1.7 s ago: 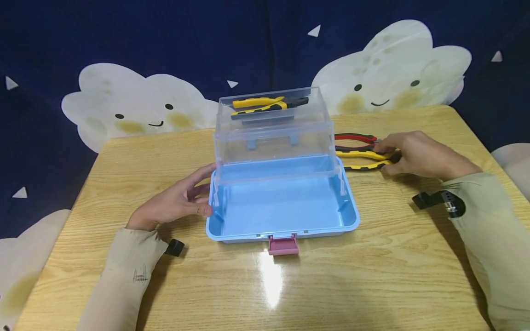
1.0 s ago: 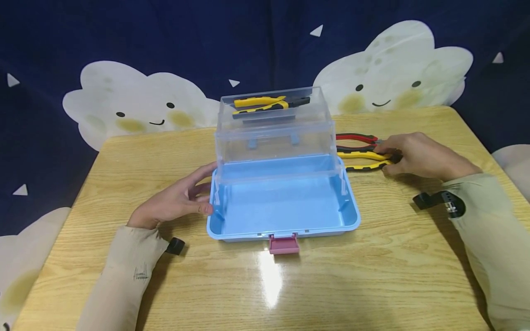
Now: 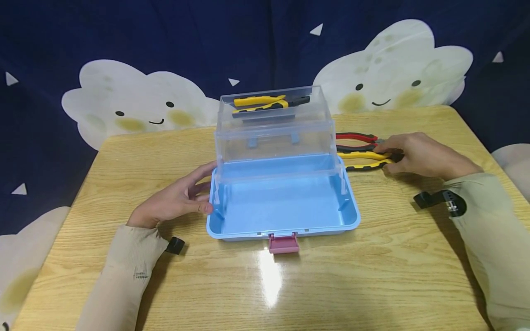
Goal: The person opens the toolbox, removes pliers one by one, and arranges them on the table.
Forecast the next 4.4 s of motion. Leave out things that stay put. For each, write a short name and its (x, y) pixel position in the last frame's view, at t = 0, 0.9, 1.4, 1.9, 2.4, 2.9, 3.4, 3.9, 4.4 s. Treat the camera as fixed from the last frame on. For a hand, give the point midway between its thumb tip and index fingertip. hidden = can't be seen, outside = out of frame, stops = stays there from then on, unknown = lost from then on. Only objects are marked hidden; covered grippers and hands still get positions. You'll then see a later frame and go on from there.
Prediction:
right hand: (381, 161) (381, 160) (383, 155) (382, 150) (375, 152) (368, 151) (367, 143) (355, 134) (338, 113)

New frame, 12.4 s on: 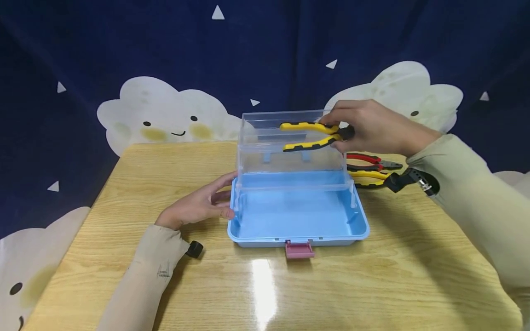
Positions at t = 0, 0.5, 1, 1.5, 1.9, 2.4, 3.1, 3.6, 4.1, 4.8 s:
yellow and black pliers: (320, 134) (329, 146) (340, 153) (349, 160) (358, 165) (364, 175) (368, 176) (375, 175) (381, 176) (387, 177)
right hand: (329, 136) (337, 146) (348, 153) (357, 162) (365, 168) (371, 176) (375, 179) (382, 177) (387, 178) (393, 180)

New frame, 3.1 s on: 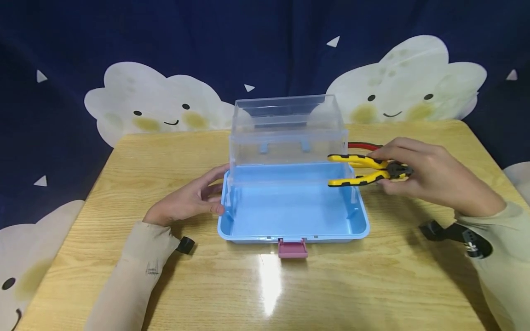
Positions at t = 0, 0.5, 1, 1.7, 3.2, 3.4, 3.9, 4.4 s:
yellow and black pliers: (371, 170) (379, 169) (387, 170) (394, 170) (389, 184) (389, 186) stops
right hand: (379, 173) (387, 171) (393, 172) (401, 173) (398, 184) (397, 186) (397, 191) (397, 192)

